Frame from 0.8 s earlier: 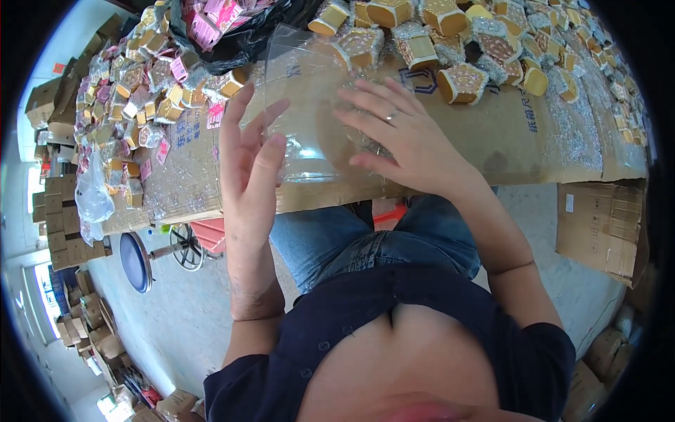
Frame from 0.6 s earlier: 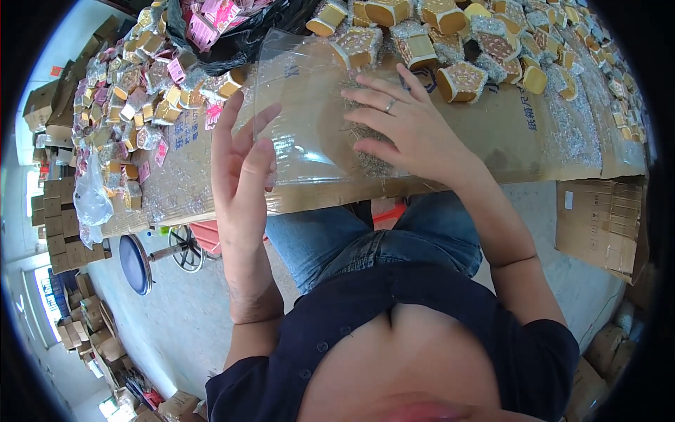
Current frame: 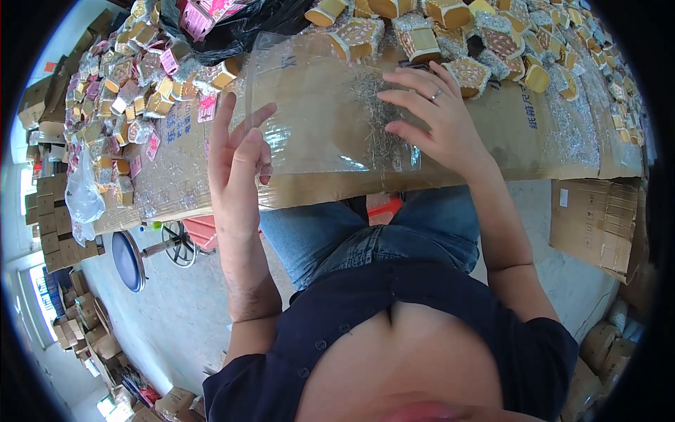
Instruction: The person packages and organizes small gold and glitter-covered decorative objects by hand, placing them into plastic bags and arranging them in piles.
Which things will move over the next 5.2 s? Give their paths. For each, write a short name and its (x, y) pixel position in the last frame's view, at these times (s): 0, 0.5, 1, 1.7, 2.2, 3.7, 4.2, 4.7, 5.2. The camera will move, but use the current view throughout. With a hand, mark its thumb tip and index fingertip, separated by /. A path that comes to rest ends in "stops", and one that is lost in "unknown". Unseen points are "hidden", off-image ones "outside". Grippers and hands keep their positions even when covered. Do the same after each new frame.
clear plastic tray: (332, 108) (333, 110) (340, 115) (354, 116) (354, 116) (354, 116) (359, 120) (343, 114) (342, 117)
pile of thin silver strands: (380, 118) (383, 120) (390, 124) (393, 124) (393, 123) (398, 125) (387, 115) (367, 114) (373, 116)
left hand: (254, 132)/(232, 96) (254, 142)/(233, 111) (352, 152)/(343, 111) (378, 112)/(370, 75) (386, 95)/(371, 57) (392, 97)/(381, 72) (357, 102)/(351, 69) (342, 129)/(335, 125) (349, 129)/(347, 123)
right hand: (394, 127)/(387, 98) (398, 121)/(400, 93) (393, 122)/(395, 99) (400, 113)/(411, 94) (408, 105)/(405, 88) (407, 124)/(411, 108) (427, 123)/(431, 91) (410, 130)/(407, 98) (399, 135)/(405, 103)

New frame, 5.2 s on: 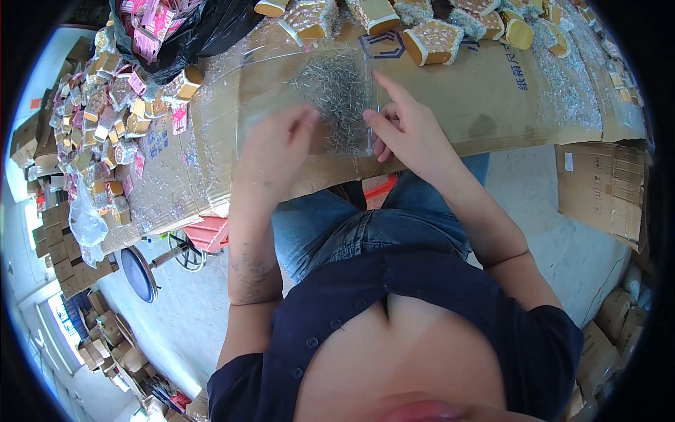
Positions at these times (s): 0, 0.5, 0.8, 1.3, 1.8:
left hand: (312, 119)/(312, 112) (294, 82)/(297, 72) (312, 79)/(319, 71) (318, 82)/(327, 74) (288, 94)/(288, 81)

